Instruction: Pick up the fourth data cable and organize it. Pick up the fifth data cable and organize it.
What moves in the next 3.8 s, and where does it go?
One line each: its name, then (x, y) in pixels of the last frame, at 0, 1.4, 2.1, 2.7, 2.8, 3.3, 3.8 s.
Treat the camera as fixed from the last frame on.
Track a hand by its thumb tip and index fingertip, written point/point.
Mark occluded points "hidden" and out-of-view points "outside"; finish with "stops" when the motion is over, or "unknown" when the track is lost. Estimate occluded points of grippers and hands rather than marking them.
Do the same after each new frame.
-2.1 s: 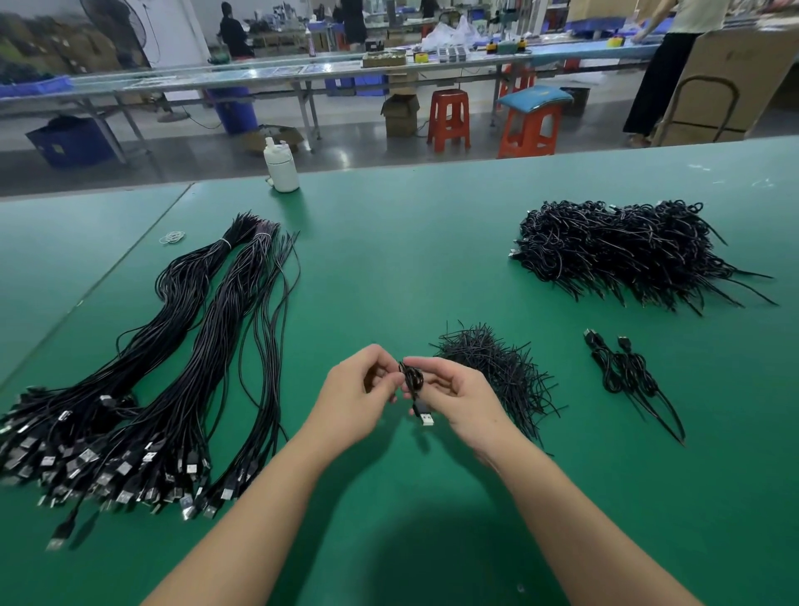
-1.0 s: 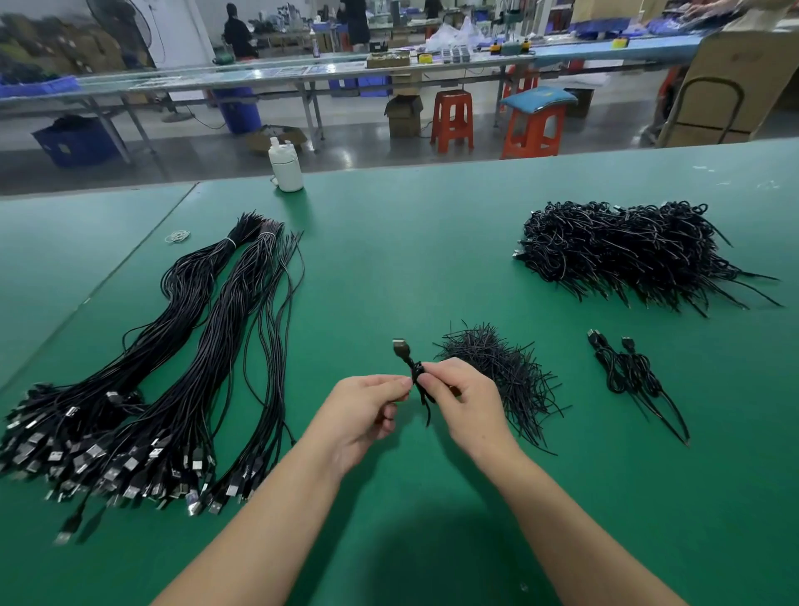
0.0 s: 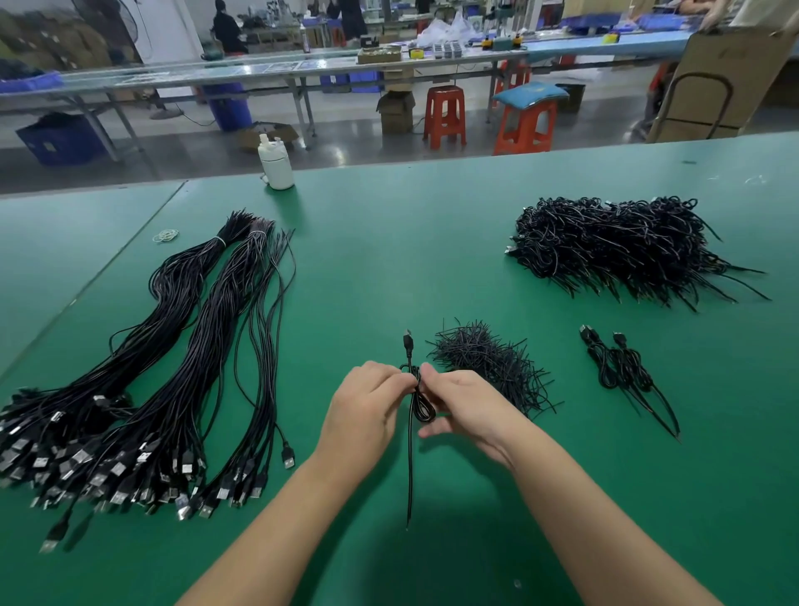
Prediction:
black USB data cable: (418, 392) (583, 340) (588, 367) stops
black USB data cable: hidden hidden hidden (309, 426) (311, 424) (318, 387) (409, 399)
left hand: (402, 384)/(410, 381) (339, 413)/(343, 399) (324, 401)/(345, 388) (307, 414)/(310, 411) (303, 409)/(313, 409) (292, 399)/(308, 389) (407, 381)/(410, 384)
right hand: (415, 367)/(407, 398) (580, 344)/(593, 348) (426, 416)/(424, 405) (429, 416)/(426, 406) (429, 416)/(426, 405) (429, 416)/(425, 405) (424, 411)/(402, 385)

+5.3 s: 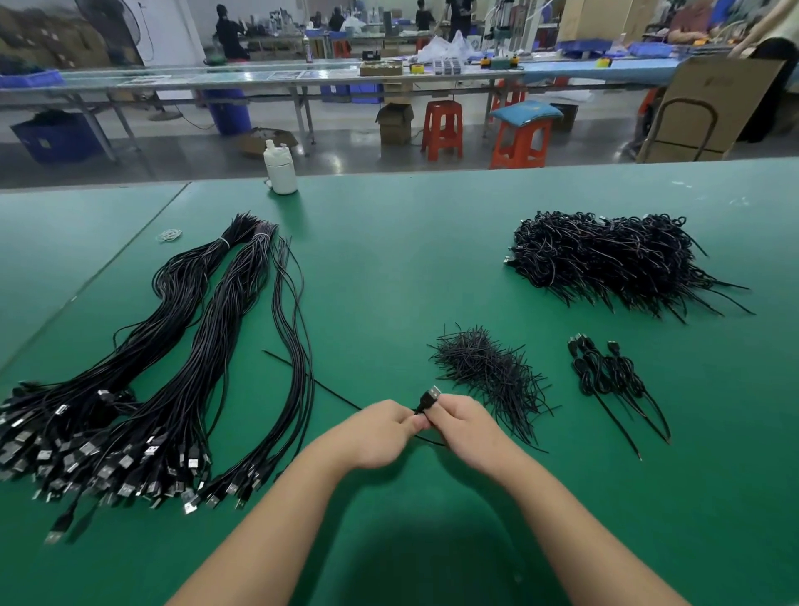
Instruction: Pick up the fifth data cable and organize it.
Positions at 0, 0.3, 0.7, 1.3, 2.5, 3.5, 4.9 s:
black USB data cable: (419, 415) (401, 384) (394, 407) (378, 381) (407, 381) (430, 370) (416, 405)
left hand: (427, 414)/(403, 439) (384, 365)/(407, 366) (375, 344)/(396, 360) (355, 331)/(378, 330) (402, 349)/(416, 356) (436, 369)/(437, 394) (422, 395)/(416, 409)
right hand: (425, 400)/(427, 433) (419, 394)/(424, 421) (439, 386)/(447, 415) (419, 403)/(426, 429) (430, 408)/(421, 419) (433, 388)/(432, 375) (413, 420)/(405, 420)

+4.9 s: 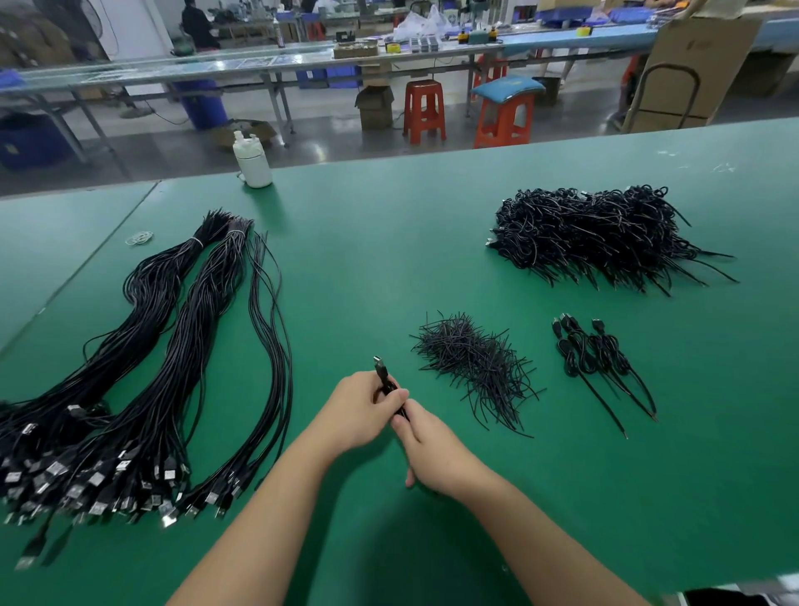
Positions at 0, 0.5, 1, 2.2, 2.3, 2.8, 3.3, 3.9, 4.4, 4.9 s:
black USB data cable: (396, 400) (411, 390) (403, 387) (417, 382) (419, 382) (412, 388) (416, 391) (413, 389) (403, 409) (389, 415)
black twist tie: hidden hidden hidden hidden (409, 344) (398, 391) (430, 384) (422, 385) (405, 400) (391, 406)
left hand: (401, 389)/(396, 404) (411, 360)/(384, 351) (475, 387)/(457, 386) (436, 356)/(442, 355) (399, 345)/(410, 344) (398, 392)/(404, 394) (402, 402)/(411, 401) (403, 394)/(414, 400) (399, 393)/(402, 403) (388, 385)/(387, 410)
right hand: (392, 415)/(386, 415) (409, 400)/(414, 417) (413, 430)/(408, 406) (419, 405)/(417, 412) (419, 392)/(425, 411) (414, 397)/(423, 418) (415, 397)/(421, 408) (417, 399)/(423, 420) (402, 412)/(415, 425) (393, 422)/(410, 435)

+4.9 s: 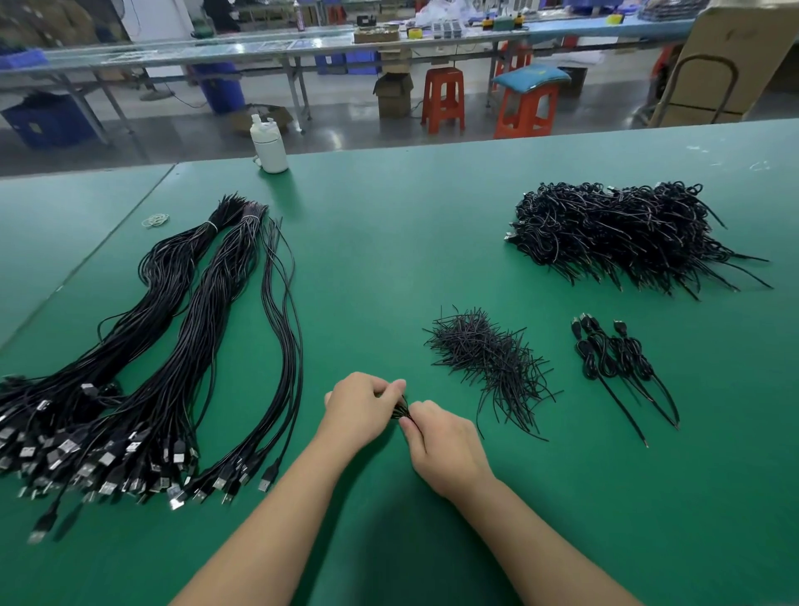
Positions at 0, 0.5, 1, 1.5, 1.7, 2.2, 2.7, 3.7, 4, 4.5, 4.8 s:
black USB data cable: (401, 410) (402, 420) (358, 405) (401, 426) (402, 422) (396, 385) (403, 378) (417, 391) (415, 378) (410, 382) (423, 393)
black twist tie: (403, 401) (402, 407) (400, 414) (398, 420) (402, 415) (394, 377) (402, 374) hidden hidden (410, 377) (414, 373)
left hand: (401, 380)/(398, 405) (391, 407)/(396, 408) (349, 391)/(347, 399) (394, 413)/(392, 420) (396, 410)/(396, 414) (387, 374)/(384, 381) (395, 372)/(392, 378) (390, 384)/(398, 385) (389, 371)/(394, 376) (395, 374)/(403, 376) (412, 382)/(415, 376)
right hand: (404, 418)/(421, 432) (398, 425)/(409, 433) (414, 408)/(429, 384) (409, 425)/(399, 397) (413, 419)/(403, 395) (406, 374)/(397, 371) (405, 364)/(397, 374) (410, 371)/(408, 373) (405, 377)/(398, 371) (411, 376)/(416, 404) (420, 379)/(412, 398)

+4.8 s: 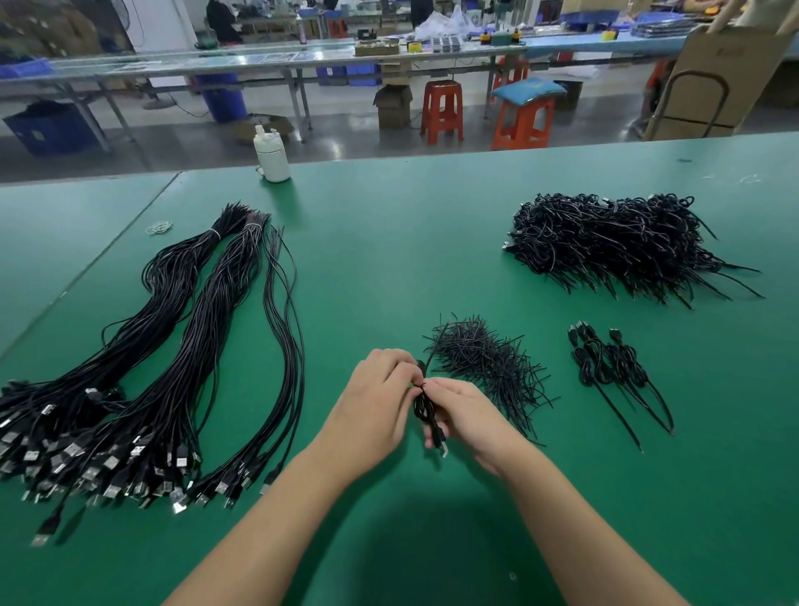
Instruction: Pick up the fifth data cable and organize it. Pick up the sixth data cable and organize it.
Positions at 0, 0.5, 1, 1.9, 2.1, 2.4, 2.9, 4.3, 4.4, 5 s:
black USB data cable: (423, 397) (428, 381) (428, 366) (616, 354) (590, 331) (609, 358) stops
black USB data cable: hidden hidden hidden hidden hidden hidden hidden (357, 403) (358, 397) (404, 392)
black USB data cable: hidden hidden hidden hidden hidden hidden hidden (300, 355) (301, 350) (325, 332)
left hand: (413, 387)/(415, 382) (406, 373)/(410, 375) (414, 362)/(419, 365) (358, 399)/(360, 389) (359, 398)/(360, 388) (357, 401)/(358, 391) (318, 400)/(320, 388) (355, 395)/(348, 392) (356, 391)/(349, 388) (407, 398)/(411, 404)
right hand: (420, 384)/(412, 403) (436, 373)/(417, 394) (426, 366)/(426, 385) (605, 354)/(639, 372) (577, 327)/(587, 327) (418, 393)/(419, 382) (412, 422)/(413, 408) (411, 424)/(412, 407) (413, 422)/(412, 406) (416, 410)/(405, 400)

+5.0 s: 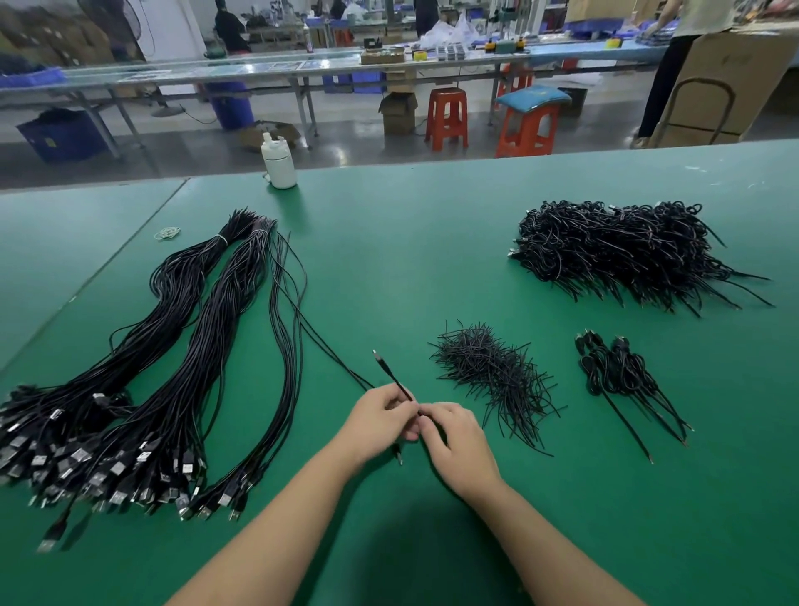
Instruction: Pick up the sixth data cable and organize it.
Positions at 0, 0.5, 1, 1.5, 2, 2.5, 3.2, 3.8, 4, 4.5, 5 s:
black USB data cable: (409, 400) (408, 403) (395, 373) (403, 424) (385, 383) (409, 398) (342, 348) (395, 364) (397, 371) (421, 389) (437, 382)
left hand: (413, 406)/(417, 412) (395, 372)/(420, 379) (368, 321)/(402, 323) (407, 426)/(391, 454) (361, 346)/(389, 340) (414, 405)/(419, 442) (340, 310)/(361, 321) (388, 327)/(414, 346) (383, 330)/(405, 348) (435, 356)/(460, 387) (427, 364)/(423, 401)
right hand: (422, 418)/(411, 408) (423, 418)/(424, 436) (421, 415)/(420, 431) (425, 421)/(423, 428) (420, 426)/(424, 442) (416, 371)/(423, 407) (423, 346)/(426, 377) (406, 382)/(403, 412) (408, 388)/(403, 381) (408, 413)/(413, 388) (419, 397)/(425, 389)

